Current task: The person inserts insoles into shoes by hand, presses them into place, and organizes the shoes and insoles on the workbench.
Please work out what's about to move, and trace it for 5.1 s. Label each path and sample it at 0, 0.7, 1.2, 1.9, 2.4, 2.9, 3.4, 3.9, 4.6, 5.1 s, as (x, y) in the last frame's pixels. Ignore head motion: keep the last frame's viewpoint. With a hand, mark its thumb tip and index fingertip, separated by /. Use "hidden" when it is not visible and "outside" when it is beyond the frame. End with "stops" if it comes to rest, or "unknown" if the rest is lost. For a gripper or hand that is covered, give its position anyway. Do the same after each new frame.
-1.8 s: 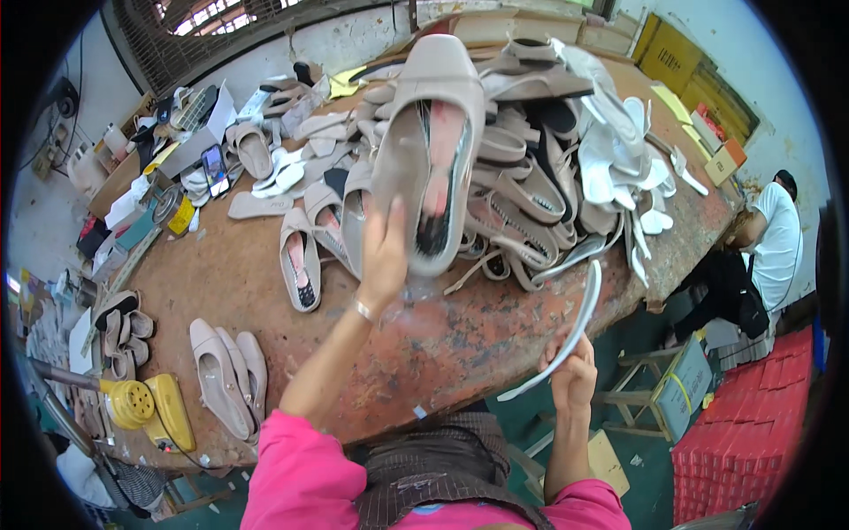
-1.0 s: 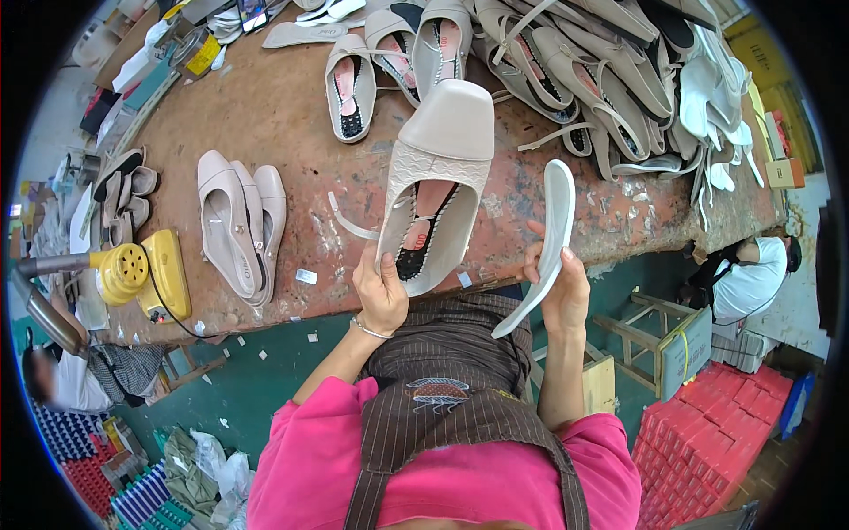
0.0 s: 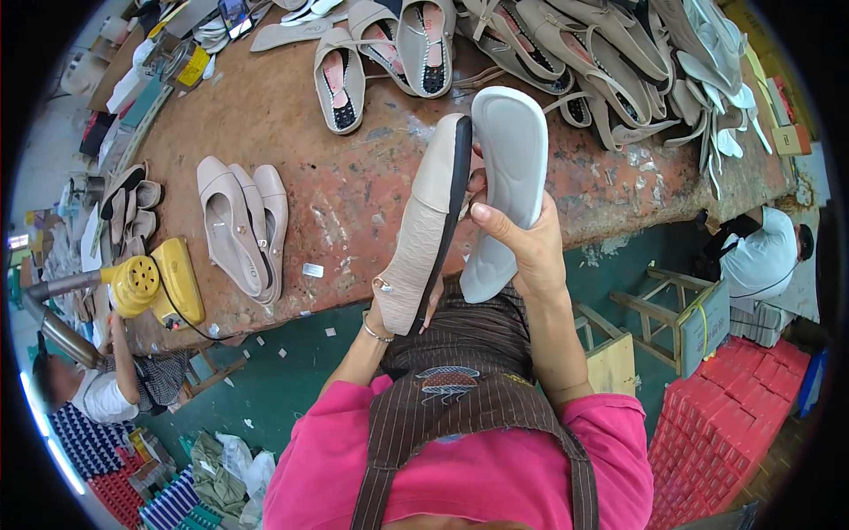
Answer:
beige strap shoe: (424, 225) (400, 224) (367, 228) (361, 199) (337, 120) (323, 97) stops
beige strap shoe: (594, 64) (594, 64) (594, 64) (594, 64) (594, 64) (587, 59) (546, 90) (489, 217) (518, 22) outside
white and beige insole: (504, 192) (491, 207) (534, 216) (577, 230) (592, 238) (588, 256) (592, 267) (534, 241) (562, 252) (581, 255)
left hand: (393, 262)/(434, 259) (407, 269)/(440, 274) (404, 294)/(403, 290) (382, 245)/(419, 241) (307, 160)/(302, 143) (617, 95)/(594, 100) (530, 133)/(527, 120) (454, 277)/(446, 239) (455, 41)/(413, 26) (397, 25)/(395, 14)
right hand: (474, 209)/(480, 161) (509, 188)/(458, 178) (588, 178)/(512, 166) (627, 198)/(583, 166) (630, 217)/(597, 192) (627, 234)/(597, 208) (628, 246)/(601, 223) (522, 229)/(520, 213) (565, 233)/(549, 217) (585, 237)/(574, 223)

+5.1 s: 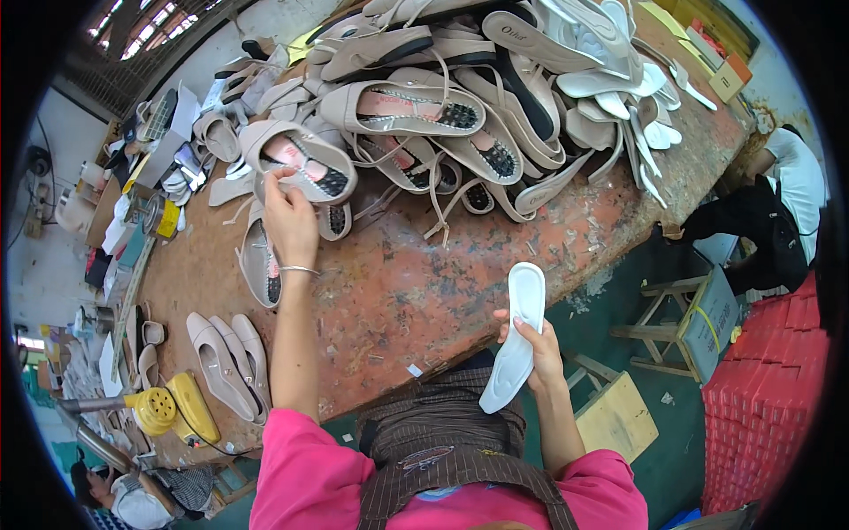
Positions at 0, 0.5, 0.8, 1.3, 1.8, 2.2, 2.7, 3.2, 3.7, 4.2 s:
beige strap shoe: (299, 159) (265, 204) stops
beige strap shoe: (403, 109) (399, 108) (380, 155) (346, 292) (309, 337) (316, 336) (254, 184) (271, 166) stops
beige strap shoe: (398, 159) (398, 159) (398, 159) (398, 159) (398, 159) (398, 159) (398, 159) (398, 159) (369, 164) (365, 322)
white and beige insole: (517, 337) (512, 344) (515, 352) (483, 350) (472, 362) (465, 359) (467, 360) (511, 347) (501, 347) (422, 367)
left hand: (291, 187)/(288, 176) (419, 123)/(425, 133) (376, 194)/(382, 181) (334, 315)/(380, 302) (329, 375)/(324, 374) (330, 380)/(327, 379) (246, 219)/(255, 202) (424, 149)/(406, 155) (351, 192)/(351, 180) (345, 348)/(347, 334)
right hand: (514, 321)/(505, 308) (509, 328)/(500, 314) (513, 333)/(505, 321) (476, 335)/(470, 318) (464, 347)/(457, 335) (465, 333)/(447, 334) (481, 323)/(452, 328) (531, 315)/(496, 319) (522, 313)/(487, 319) (407, 366)/(400, 348)

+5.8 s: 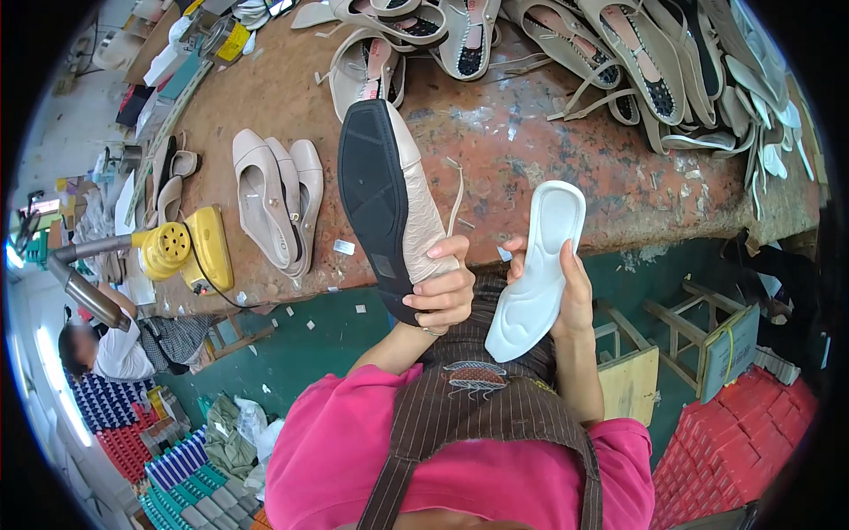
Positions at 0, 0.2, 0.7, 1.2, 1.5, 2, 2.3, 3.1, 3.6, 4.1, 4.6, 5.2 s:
beige strap shoe: (391, 209) (395, 206) (480, 222) (464, 227) (464, 227) (458, 229) (463, 230) (489, 205) (488, 195) (488, 189) (475, 178) (229, 175)
white and beige insole: (539, 272) (544, 272) (585, 226) (555, 208) (505, 218) (476, 228) (478, 231) (488, 205) (478, 206) (487, 192) (371, 182) (230, 185)
left hand: (431, 252)/(427, 252) (434, 236)/(438, 238) (420, 202)/(426, 186) (460, 180)/(479, 161) (378, 204)/(367, 187) (416, 246)/(403, 227) (410, 236)/(406, 229) (466, 271)/(452, 280) (506, 298)/(508, 265) (505, 294)/(504, 271) (503, 283)/(498, 253) (270, 229)/(268, 221)
right hand: (575, 237)/(524, 222) (589, 237)/(536, 219) (598, 254)/(592, 223) (542, 238)/(538, 205) (478, 242)/(468, 225) (442, 250)/(430, 235) (445, 251)/(432, 236) (501, 164)/(509, 135) (489, 206)/(486, 175) (475, 224)/(479, 191) (467, 191)/(469, 181) (707, 157)/(707, 143)

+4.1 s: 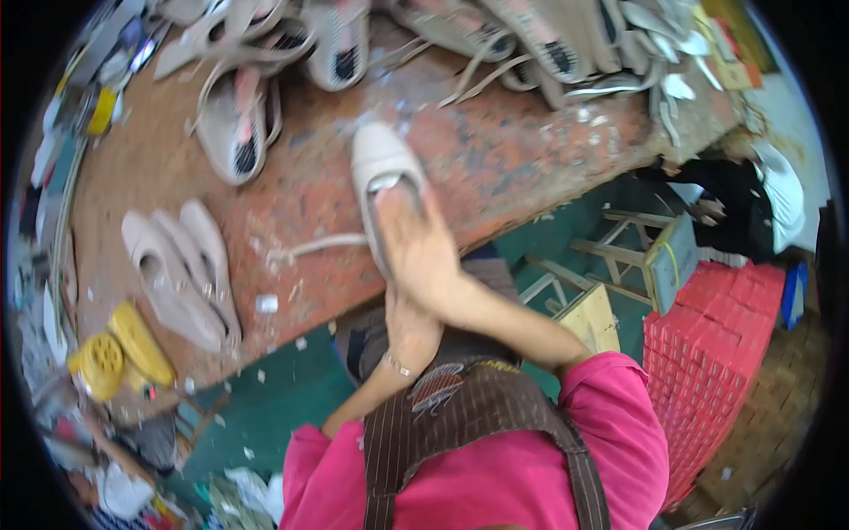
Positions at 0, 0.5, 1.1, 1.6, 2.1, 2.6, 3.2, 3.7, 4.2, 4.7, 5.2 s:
beige strap shoe: (232, 122) (232, 122) (232, 122) (232, 122) (220, 117) (364, 249) (369, 256) (374, 254) (359, 215) (364, 204) (361, 198)
beige strap shoe: (391, 196) (374, 191) (127, 271) (122, 323) (122, 355) stops
stack of beige shoes: (183, 276) (183, 276) (183, 276) (160, 309) (153, 342) stops
white and beige insole: (390, 199) (268, 230) (131, 282) (125, 334) hidden hidden hidden hidden hidden hidden hidden
white and beige insole: (610, 87) (610, 87) (600, 88) (570, 140) (523, 216) (469, 232) (375, 256) (374, 255) (362, 246) (351, 222) (338, 226)
left hand: (440, 293)/(432, 271) (435, 285)/(421, 257) (186, 315)/(181, 307) (196, 336)/(175, 352) (270, 146)/(243, 135) (337, 296)/(330, 277) (315, 280)/(294, 265) (298, 265)/(299, 266) (408, 295)/(390, 286) (426, 283)/(412, 249) (416, 285)/(407, 262)
right hand: (388, 236)/(381, 200) (368, 203)/(367, 191) (609, 98)/(607, 85) (584, 115)/(570, 88) (562, 175)/(508, 173) (471, 253)/(454, 222) (351, 284)/(339, 275) (380, 287)/(362, 273) (387, 234)/(377, 206) (373, 240)/(362, 195) (361, 214)/(361, 189)

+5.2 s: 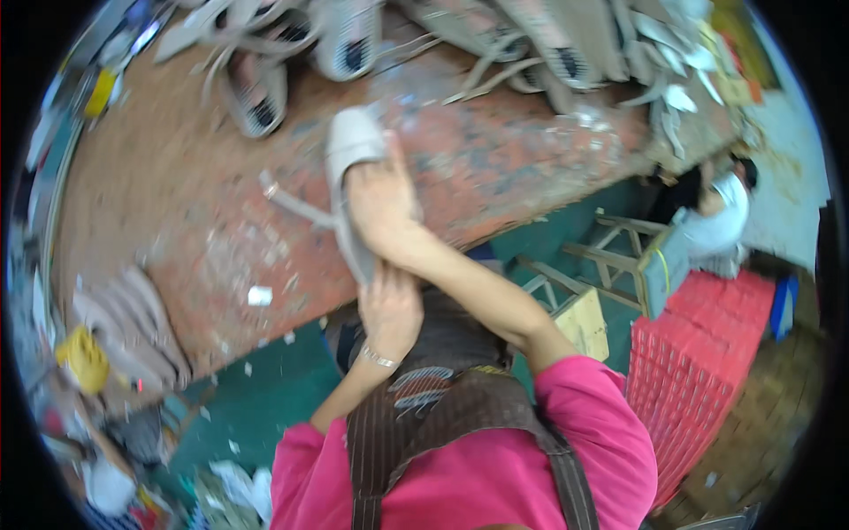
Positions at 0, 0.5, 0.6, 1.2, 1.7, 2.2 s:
beige strap shoe: (365, 192) (332, 202) (254, 235) (191, 271) stops
beige strap shoe: (550, 40) (550, 40) (550, 40) (518, 17) (378, 231) (363, 241)
white and beige insole: (341, 219) (329, 222) (256, 254) (200, 275) stops
white and beige insole: hidden hidden hidden (604, 152) (537, 191) (389, 231)
left hand: (414, 282)/(407, 259) (344, 282)/(335, 274) (289, 296)/(279, 292) (525, 53)/(515, 65) (313, 245)/(303, 234) (304, 273)/(280, 257)
right hand: (363, 208)/(363, 184) (439, 181)/(418, 163) (581, 113)/(568, 97) (613, 149)/(605, 142) (568, 190)/(525, 165) (383, 263)/(352, 233)

